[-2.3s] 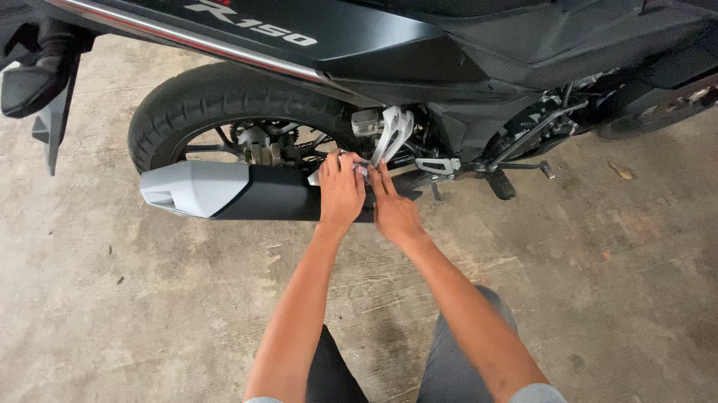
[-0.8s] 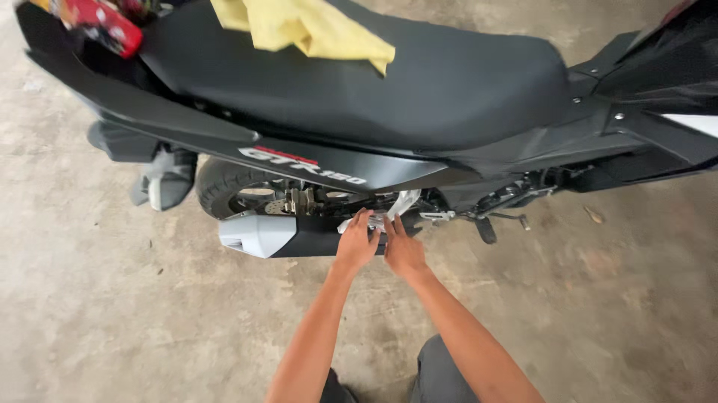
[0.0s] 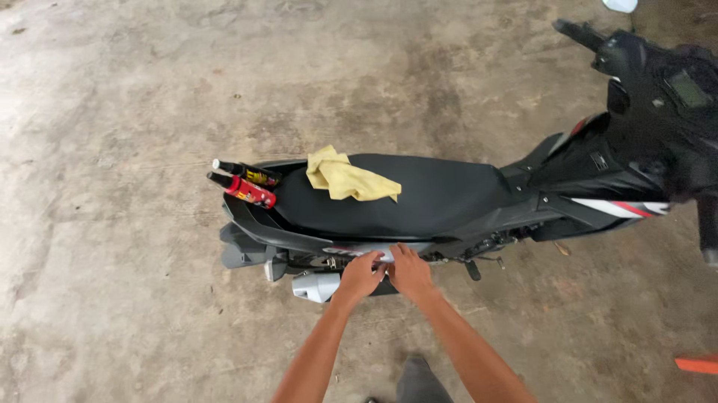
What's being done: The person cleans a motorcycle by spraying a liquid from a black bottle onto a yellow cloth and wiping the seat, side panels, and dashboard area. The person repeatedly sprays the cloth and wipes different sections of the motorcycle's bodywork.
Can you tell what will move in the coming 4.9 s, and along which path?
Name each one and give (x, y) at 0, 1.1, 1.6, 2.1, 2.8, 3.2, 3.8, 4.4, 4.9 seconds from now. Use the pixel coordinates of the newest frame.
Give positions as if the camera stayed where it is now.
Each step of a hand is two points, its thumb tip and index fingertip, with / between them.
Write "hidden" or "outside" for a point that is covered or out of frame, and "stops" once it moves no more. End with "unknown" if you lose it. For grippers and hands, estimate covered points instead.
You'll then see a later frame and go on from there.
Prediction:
black spray bottle: (254, 174) (254, 174) (270, 172) (292, 178) (347, 211) (344, 192) (339, 195) (344, 197) (359, 207)
clear bottle cap: (219, 165) (219, 165) (241, 150) (270, 134) (322, 162) (321, 152) (315, 167) (315, 166) (304, 155)
left hand: (384, 267)/(382, 255) (312, 217)/(315, 212) (301, 215)/(304, 214) (267, 187)/(227, 172) (329, 174)/(342, 175) (323, 162)/(334, 165) (330, 172)/(324, 190) (335, 179)/(324, 190) (320, 168)/(301, 173)
right hand: (392, 268)/(392, 247) (271, 181)/(260, 160) (272, 177)/(263, 161) (294, 168)/(291, 155) (340, 180)/(329, 192) (330, 186)/(327, 186) (330, 199)/(331, 185) (329, 205)/(329, 201) (342, 201)/(345, 203)

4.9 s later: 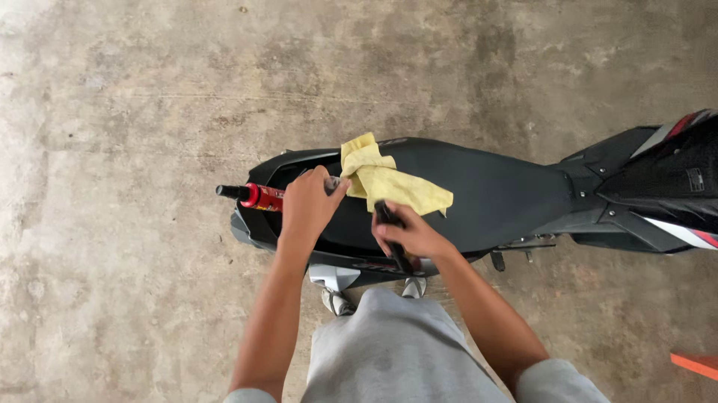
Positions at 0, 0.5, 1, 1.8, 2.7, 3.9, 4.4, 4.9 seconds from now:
black spray bottle: (395, 237) (386, 228) (381, 219) (394, 226) (396, 226) (429, 217) (418, 222) (458, 205)
yellow cloth: (392, 179) (392, 179) (392, 179) (392, 179) (392, 179) (359, 225) (380, 225) (393, 208)
clear bottle cap: (332, 184) hidden hidden hidden hidden (303, 178) stops
left hand: (347, 182)/(325, 188) (321, 182)/(321, 180) (312, 181)/(313, 176) (314, 176)/(316, 172) (314, 166)/(316, 162) (348, 239)/(331, 227) (373, 231)/(363, 221) (384, 225)/(365, 200)
right hand: (375, 229)/(378, 227) (378, 201)/(368, 206) (373, 197)/(358, 194) (388, 197)/(372, 198) (394, 196)/(389, 202) (416, 225)/(436, 187) (399, 233)/(400, 210) (436, 207)/(442, 199)

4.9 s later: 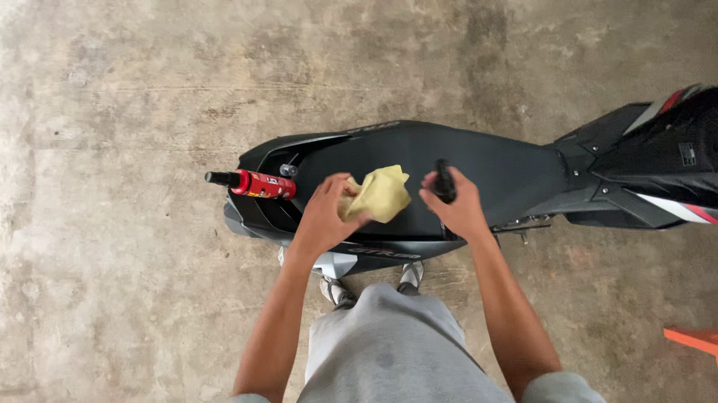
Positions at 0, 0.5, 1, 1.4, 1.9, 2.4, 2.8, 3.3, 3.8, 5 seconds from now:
black spray bottle: (445, 190) (437, 169) (337, 165) (293, 173) (311, 164) (295, 166) (285, 164) (301, 164) stops
yellow cloth: (378, 195) (379, 198) (369, 220) (374, 205) (372, 217) (373, 213) (371, 212) (368, 214) (376, 180) (385, 178)
left hand: (372, 214)/(352, 190) (359, 203)/(346, 196) (367, 226)/(359, 218) (363, 228)/(359, 216) (357, 224)/(349, 215) (358, 224)/(350, 215) (356, 222)/(350, 214) (347, 201)/(342, 198) (349, 161)/(326, 157) (389, 191)/(390, 178)
right hand: (424, 193)/(430, 186) (427, 175)/(439, 162) (331, 185)/(329, 155) (299, 193)/(291, 159) (313, 182)/(313, 152) (307, 179)/(293, 156) (303, 182)/(290, 143) (374, 215)/(377, 193) (436, 173)/(451, 168) (404, 186)/(409, 189)

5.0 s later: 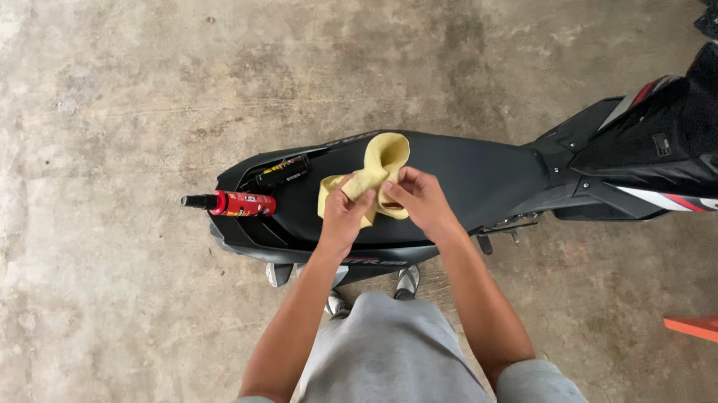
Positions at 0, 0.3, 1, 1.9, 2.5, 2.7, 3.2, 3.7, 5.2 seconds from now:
yellow cloth: (368, 179) (361, 186) (360, 188) (401, 164) (392, 171) (399, 146) (373, 195) (369, 195) (374, 179)
left hand: (373, 192)/(374, 179) (373, 197)/(378, 180) (386, 206)/(388, 187) (337, 157)/(342, 158) (328, 139)/(332, 150) (310, 140)/(320, 123) (333, 228)/(336, 232) (335, 217)/(335, 223) (392, 206)/(392, 179)
right hand: (388, 186)/(392, 189) (386, 190)/(387, 189) (388, 182)/(387, 176) (432, 158)/(459, 155) (439, 156)/(464, 147) (462, 134)/(482, 130) (425, 242)/(432, 231) (413, 182)/(412, 172) (411, 191)/(426, 190)

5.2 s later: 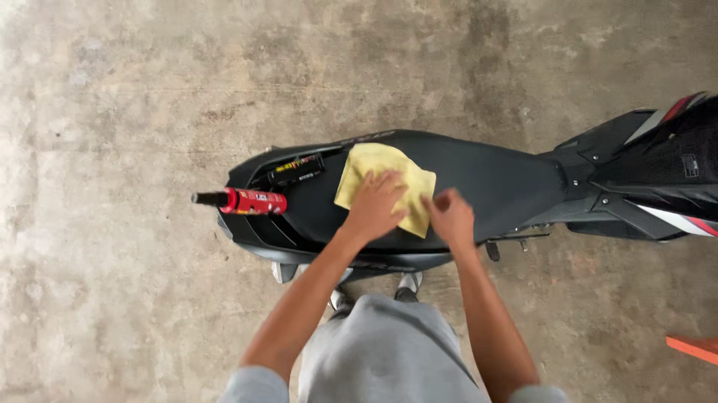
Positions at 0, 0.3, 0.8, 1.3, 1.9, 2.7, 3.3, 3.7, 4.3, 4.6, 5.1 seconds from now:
black spray bottle: (295, 170) (295, 170) (295, 170) (295, 170) (282, 189) (394, 268) (504, 203) stops
yellow cloth: (386, 186) (389, 191) (387, 191) (365, 207) (361, 250) (358, 247) (363, 249) (366, 245) (372, 235) (408, 236) (466, 240)
left hand: (403, 216)/(404, 188) (400, 233)/(390, 199) (399, 234)/(402, 198) (366, 220)/(372, 210) (342, 243)/(357, 234) (342, 240)/(359, 233) (357, 242)/(362, 236) (355, 236)/(360, 231) (365, 230)/(371, 224) (400, 231)/(403, 225) (460, 237)/(458, 234)
right hand: (423, 200)/(438, 199) (431, 197)/(435, 203) (421, 197)/(434, 195) (358, 188)/(369, 168) (304, 192)/(287, 174) (373, 208)/(361, 195) (404, 201)/(402, 198) (404, 199)/(402, 198) (411, 206)/(406, 206) (438, 217)/(437, 213) (497, 235)/(499, 230)

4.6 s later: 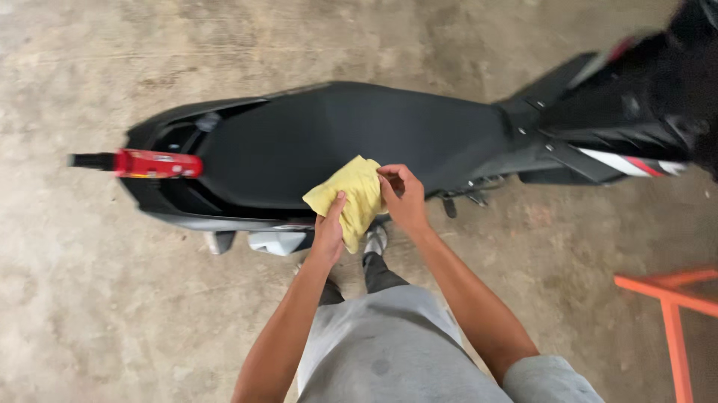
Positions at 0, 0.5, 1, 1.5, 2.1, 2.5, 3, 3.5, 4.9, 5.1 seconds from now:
black spray bottle: (476, 198) (476, 198) (476, 198) (476, 198) (506, 167) (511, 177) (581, 216) outside (267, 153) (246, 205)
yellow cloth: (350, 198) (421, 203) (446, 205) (452, 199) (442, 201) (439, 208) (464, 235) (414, 239) (323, 239) (299, 258)
left hand: (341, 193)/(347, 187) (414, 200)/(415, 197) (442, 207)/(438, 209) (453, 200)/(450, 198) (447, 199)/(443, 198) (441, 211)/(436, 208) (467, 237)/(466, 235) (411, 239)/(410, 232) (303, 248)/(310, 236) (277, 271)/(284, 255)
right hand: (380, 177)/(379, 172) (451, 196)/(454, 191) (472, 205)/(474, 200) (473, 198)/(474, 193) (456, 190)/(465, 176) (463, 204)/(465, 195) (505, 240)/(510, 224) (492, 230)/(493, 211) (383, 204)/(401, 163) (363, 208)/(370, 159)

